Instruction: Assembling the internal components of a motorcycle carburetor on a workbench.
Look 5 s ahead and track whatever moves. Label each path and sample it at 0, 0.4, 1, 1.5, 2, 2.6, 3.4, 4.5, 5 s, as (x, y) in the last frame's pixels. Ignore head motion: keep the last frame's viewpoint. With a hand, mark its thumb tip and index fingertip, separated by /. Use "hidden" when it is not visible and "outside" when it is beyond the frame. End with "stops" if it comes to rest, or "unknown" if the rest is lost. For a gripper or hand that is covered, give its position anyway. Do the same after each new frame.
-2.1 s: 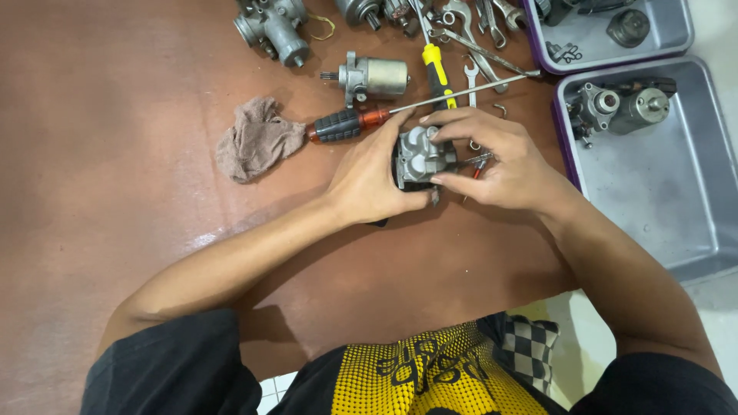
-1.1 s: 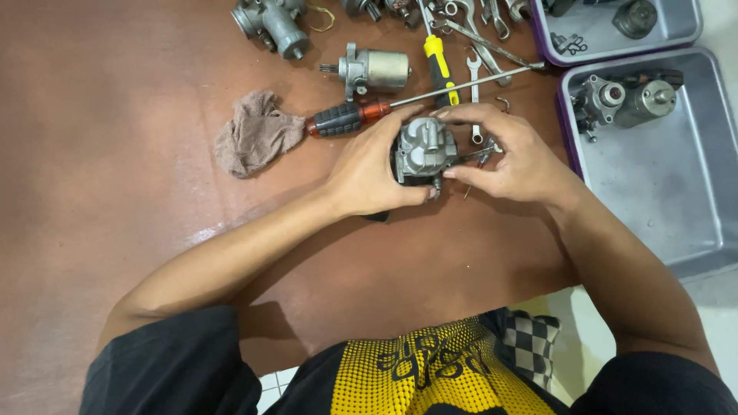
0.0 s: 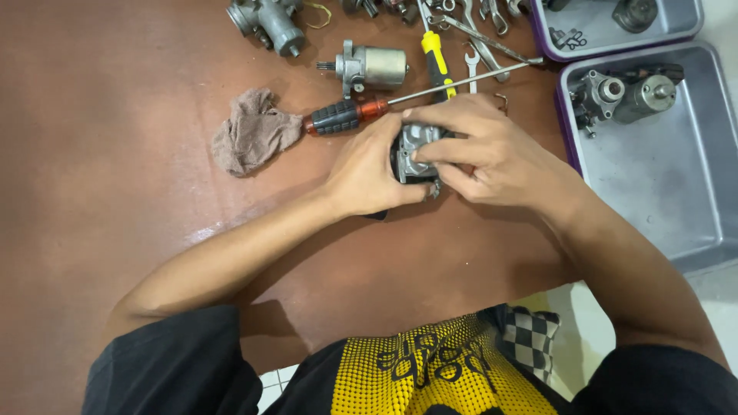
silver carburetor with float bowl: (420, 153) (420, 150) (423, 138) stops
small dark metal cover: hidden hidden hidden hidden hidden (587, 31) (618, 7) (586, 29) (586, 29)
left hand: (425, 192)/(414, 128) (423, 181)/(414, 121) (420, 169)/(415, 106) stops
right hand: (429, 159)/(420, 156) (428, 175)/(425, 117) (436, 173)/(438, 105) (652, 36)/(652, 13) (662, 14)/(669, 11) (595, 44)/(594, 21) (604, 23)/(617, 6) (605, 6)/outside (587, 41)/(607, 7)

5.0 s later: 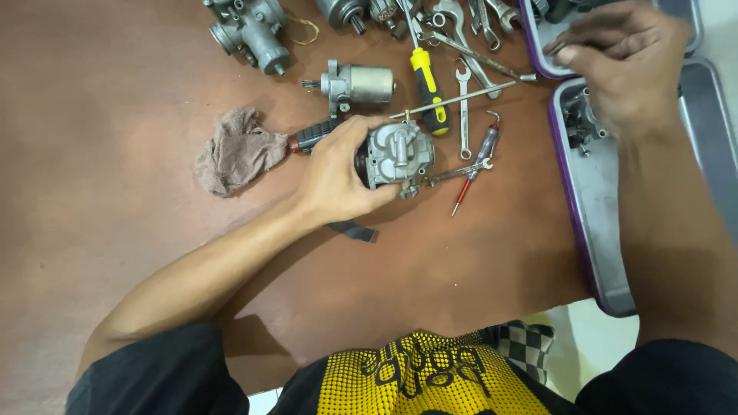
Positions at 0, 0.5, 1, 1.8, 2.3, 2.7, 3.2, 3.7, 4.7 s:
small metal screw: (553, 50) (447, 149) (422, 164) (423, 162) hidden hidden hidden hidden hidden
right hand: (565, 58)/(583, 25) (450, 154)/(455, 149) (428, 165)/(427, 168) (512, 125)/(505, 111) (512, 121)/(511, 112) (510, 121)/(510, 113) (454, 118)/(444, 91) (443, 122)/(441, 112) (524, 4)/(525, 23)

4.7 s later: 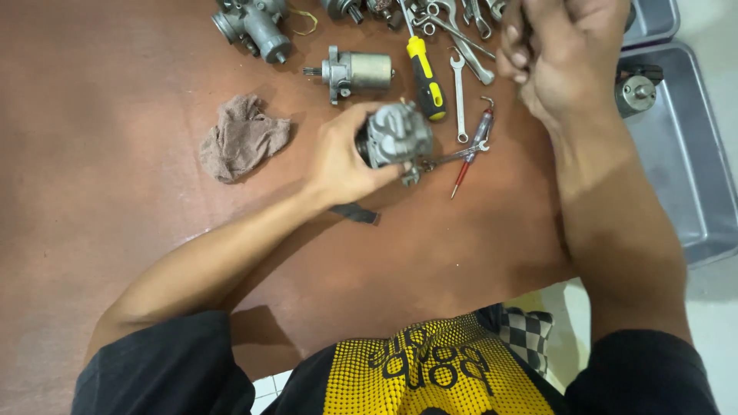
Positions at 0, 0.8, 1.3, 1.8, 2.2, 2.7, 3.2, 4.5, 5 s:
silver carburetor with float bowl: (395, 136) (376, 115) stops
long screwdriver with red and black handle: hidden (463, 7) (441, 9) (444, 10) (431, 10) (443, 10) (453, 11) stops
left hand: (400, 166)/(385, 110) (385, 145)/(362, 92) stops
right hand: outside/(526, 6) outside outside (464, 4)/outside (431, 29)/(433, 10) (439, 21)/(427, 11) (434, 29)/(438, 20) (413, 57)/(453, 41) (423, 51)/(450, 36)

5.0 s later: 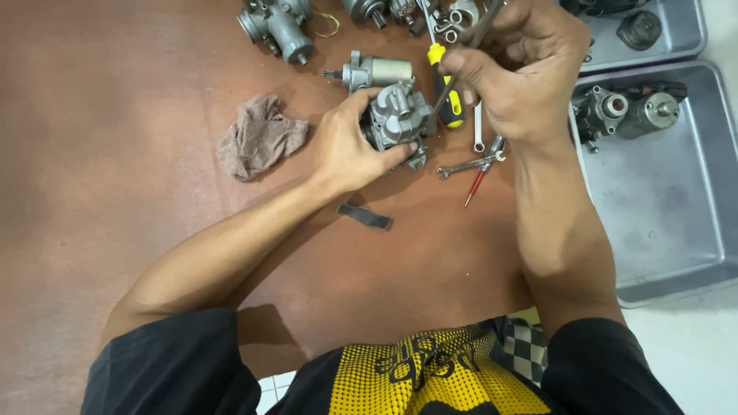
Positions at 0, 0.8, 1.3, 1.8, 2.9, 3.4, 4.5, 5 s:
long screwdriver with red and black handle: (490, 16) (485, 14) (503, 15) (493, 37) (461, 43) stops
right hand: (450, 56)/(479, 42) (453, 46)/(453, 24) (459, 43)/(489, 27) (501, 64)/(503, 51) (573, 45)/(575, 32) (576, 67)/(569, 50) (607, 49)/(590, 38) (571, 59)/(565, 27)

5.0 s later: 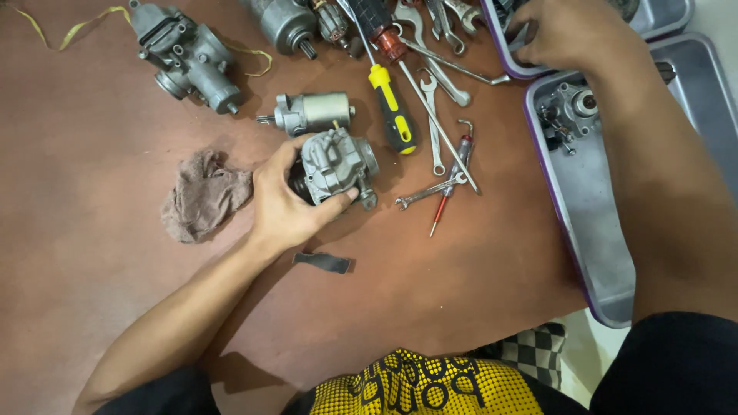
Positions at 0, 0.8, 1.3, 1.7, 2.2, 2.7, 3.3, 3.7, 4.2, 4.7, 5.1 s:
silver carburetor with float bowl: (333, 166) (336, 170) (336, 168) (337, 170) (337, 171) (336, 170) (337, 168) (337, 170) (337, 171) (339, 170) (363, 203)
left hand: (347, 196)/(324, 140) (348, 198)/(327, 143) (348, 198)/(327, 143) (349, 198)/(326, 145) (348, 197)/(327, 144) (348, 197)/(325, 144) (349, 198)/(326, 144) (349, 198)/(327, 145) (348, 198)/(325, 144) (349, 199)/(327, 144) (358, 230)/(356, 170)
right hand: (527, 61)/(517, 26) (554, 54)/(537, 33) (562, 41)/(551, 17) (563, 43)/(549, 22) (548, 60)/(528, 40) (541, 65)/(519, 40) (535, 61)/(524, 42) (545, 44)/(534, 27) (524, 58)/(516, 40) (539, 53)/(528, 38) (535, 51)/(527, 36)

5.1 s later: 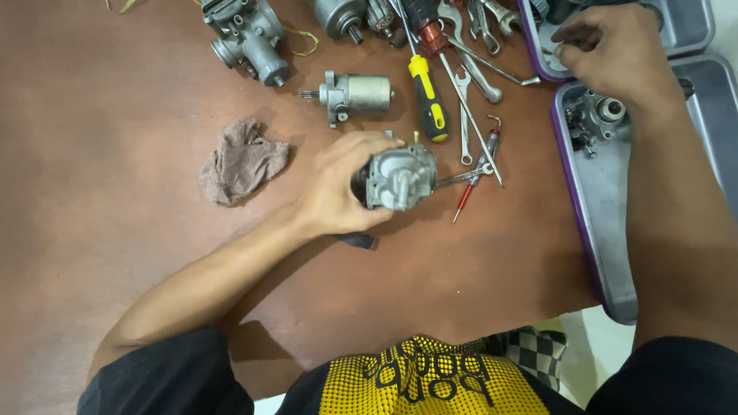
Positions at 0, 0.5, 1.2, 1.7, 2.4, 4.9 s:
silver carburetor with float bowl: (398, 178) (406, 189) (391, 165) (386, 151) (381, 143) (382, 143)
long screwdriver with red and black handle: (442, 54) (442, 54) (442, 54) (445, 55) (507, 36) (477, 53)
left hand: (389, 205)/(395, 143) (394, 210)/(406, 156) (389, 196)/(389, 134) (390, 184)/(378, 123) (392, 176)/(373, 117) (393, 174)/(369, 117)
right hand: (569, 52)/(561, 37) (564, 58)/(553, 38) (518, 63)/(518, 46) (467, 94)/(474, 96) (507, 43)/(491, 53) outside/(491, 31)

